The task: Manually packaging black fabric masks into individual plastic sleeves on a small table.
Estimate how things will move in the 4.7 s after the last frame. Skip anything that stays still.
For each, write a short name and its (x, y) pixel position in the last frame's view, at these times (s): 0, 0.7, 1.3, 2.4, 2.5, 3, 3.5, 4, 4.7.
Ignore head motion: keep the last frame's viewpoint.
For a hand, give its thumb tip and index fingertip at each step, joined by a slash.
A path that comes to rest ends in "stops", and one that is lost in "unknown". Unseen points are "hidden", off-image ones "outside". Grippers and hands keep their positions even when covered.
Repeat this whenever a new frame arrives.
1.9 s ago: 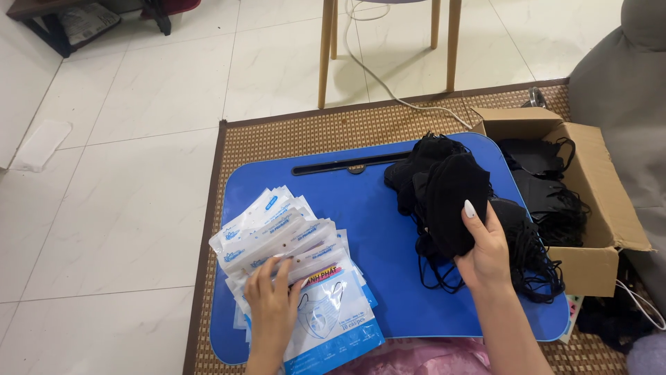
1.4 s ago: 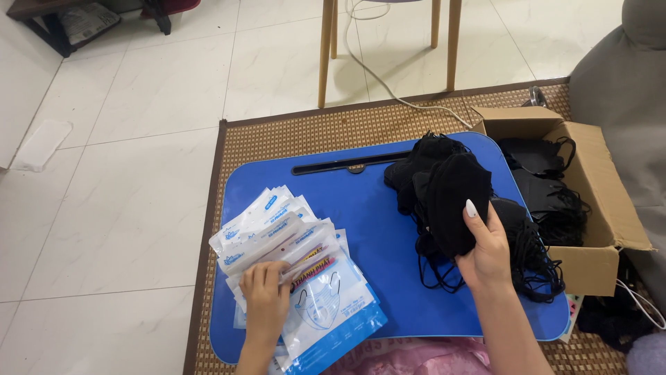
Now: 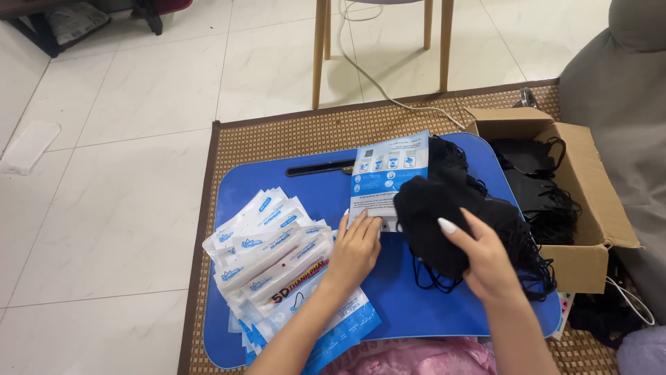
stack of black fabric masks: (435, 224) (411, 237) (416, 239) hidden hidden hidden hidden hidden hidden
white and blue plastic mask sleeve: (388, 181) (382, 184) (371, 187) (404, 215) (404, 212) (393, 209) (427, 194) (391, 135) (287, 170)
left hand: (376, 235)/(380, 219) (372, 215)/(374, 210) (381, 220)/(382, 216) (375, 224)/(370, 202) (379, 225)/(382, 207) (356, 212)/(362, 202) (328, 203)/(384, 224) (265, 203)/(298, 201) (253, 205)/(277, 195)
right hand: (444, 226)/(442, 203) (416, 243)/(416, 217) (421, 244)/(423, 225) (434, 224)/(429, 204) (431, 225)/(426, 207) (471, 236)/(478, 212) (482, 211)/(488, 196) (433, 118)/(440, 96) (304, 157)/(310, 157)

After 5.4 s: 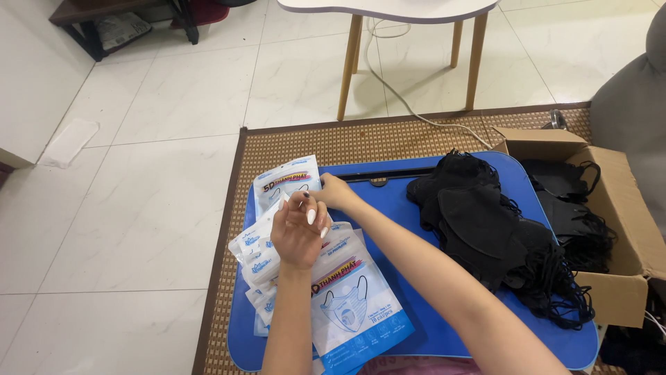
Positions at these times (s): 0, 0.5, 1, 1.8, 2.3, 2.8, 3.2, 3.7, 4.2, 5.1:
white and blue plastic mask sleeve: (350, 304) (350, 304) (356, 300) (349, 300) (434, 209) (423, 226) (385, 206) (395, 190) (384, 171) (384, 171)
stack of black fabric masks: hidden hidden hidden hidden hidden hidden (471, 219) (534, 204) (406, 218) (398, 209)
left hand: (281, 205)/(303, 193) (281, 201)/(297, 191) (319, 219)/(338, 207) (347, 178)/(363, 170) (378, 216)/(387, 181) (382, 209)/(383, 201) (352, 206)/(328, 192) (380, 207)/(379, 187) (392, 218)/(400, 227) (375, 212)/(400, 197)
right hand: (305, 193)/(320, 184) (353, 280)/(370, 246) (375, 261)/(379, 267) (362, 278)/(362, 271) (457, 239)/(460, 218) (463, 234)/(448, 223) (453, 245)/(476, 207) (547, 228)/(543, 207) (441, 239)/(438, 216) (407, 237)/(403, 207)

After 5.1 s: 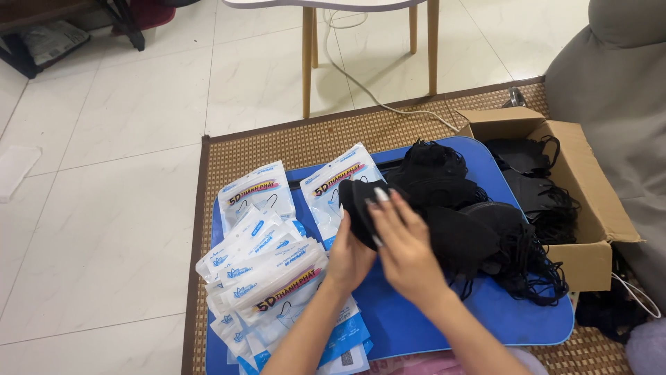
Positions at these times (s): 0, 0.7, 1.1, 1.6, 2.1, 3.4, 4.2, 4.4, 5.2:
bundle of black masks with ear loops: hidden (497, 238) (497, 238) (497, 238) (497, 238) (497, 238) (497, 238) (483, 234) (485, 237)
left hand: (344, 213)/(368, 195) (330, 208)/(349, 190) (334, 206)/(350, 190) (332, 208)/(351, 191) (334, 208)/(353, 191) (338, 205)/(352, 189) (335, 209)/(346, 191) (336, 209)/(346, 190) (335, 207)/(350, 195)
right hand: (378, 235)/(369, 207) (439, 247)/(472, 204) (505, 216)/(521, 206) (427, 234)/(433, 194) (481, 204)/(475, 190) (481, 205)/(480, 179) (425, 230)/(446, 188) (449, 260)/(486, 202) (484, 216)/(488, 201)

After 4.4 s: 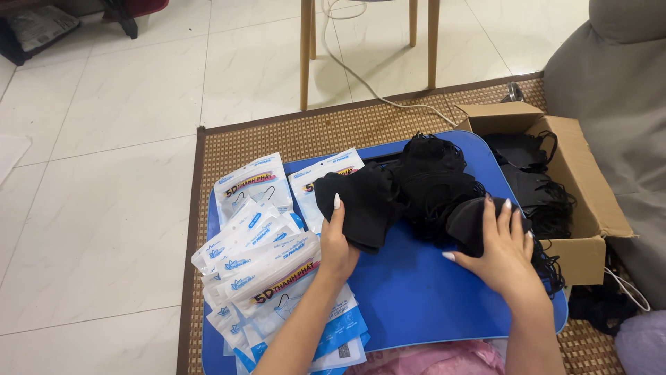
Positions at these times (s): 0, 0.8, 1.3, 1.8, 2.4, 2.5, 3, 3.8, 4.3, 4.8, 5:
bundle of black masks with ear loops: (487, 231) (490, 234) (505, 236) stops
pile of black fabric masks: (432, 186) (432, 186) (430, 185) (466, 170) (441, 181) stops
right hand: (450, 257)/(488, 199) (488, 213)/(492, 198) (431, 206)/(433, 171) (482, 166)/(492, 149) (432, 211)/(427, 199) (447, 193)/(445, 172) (432, 210)/(444, 174) (480, 189)/(475, 184) (439, 210)/(446, 182) (435, 219)/(447, 176) (435, 218)/(447, 176)

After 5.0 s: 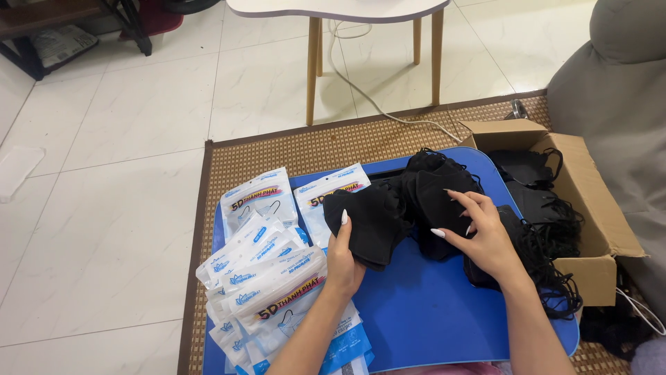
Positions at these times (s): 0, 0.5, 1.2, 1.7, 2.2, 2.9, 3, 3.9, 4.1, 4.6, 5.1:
stack of black fabric masks: (365, 223) (366, 222) (366, 222) (379, 224) (366, 221) (368, 221) (369, 221) (382, 227) (375, 225) stops
single black fabric mask: hidden (442, 202) (488, 190) (383, 214) hidden hidden hidden hidden hidden hidden hidden
single black fabric mask: hidden hidden hidden hidden (444, 200) (507, 187) (502, 189) (384, 222) hidden hidden hidden
left hand: (345, 221)/(355, 206) (345, 220)/(356, 205) (347, 221)/(357, 206) (345, 228)/(372, 212) (350, 221)/(358, 209) (353, 220)/(362, 209) (353, 220)/(363, 209) (366, 226)/(379, 214) (362, 223)/(372, 211) stops
right hand: (438, 232)/(449, 191) (441, 233)/(446, 194) (494, 208)/(495, 189) (390, 255)/(373, 238) (431, 229)/(451, 187) (498, 201)/(487, 219) (492, 205)/(504, 204) (391, 265)/(381, 237) (405, 263)/(406, 218) (434, 224)/(447, 188) (437, 223)/(450, 188)

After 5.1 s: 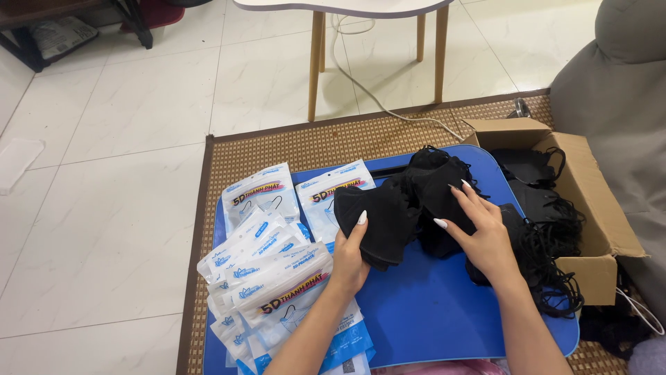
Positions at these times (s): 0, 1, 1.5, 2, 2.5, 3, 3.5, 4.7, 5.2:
left hand: (362, 219)/(370, 209) (363, 218)/(371, 208) (363, 219)/(372, 209) (364, 222)/(380, 210) (359, 222)/(385, 209) (355, 225)/(368, 209) (356, 222)/(370, 209) (360, 223)/(375, 210) (368, 226)/(377, 211)
right hand: (439, 221)/(452, 186) (463, 222)/(453, 191) (486, 215)/(490, 199) (393, 255)/(384, 231) (392, 259)/(386, 247) (434, 219)/(446, 188) (436, 231)/(448, 194) (415, 248)/(406, 229) (426, 228)/(430, 200)

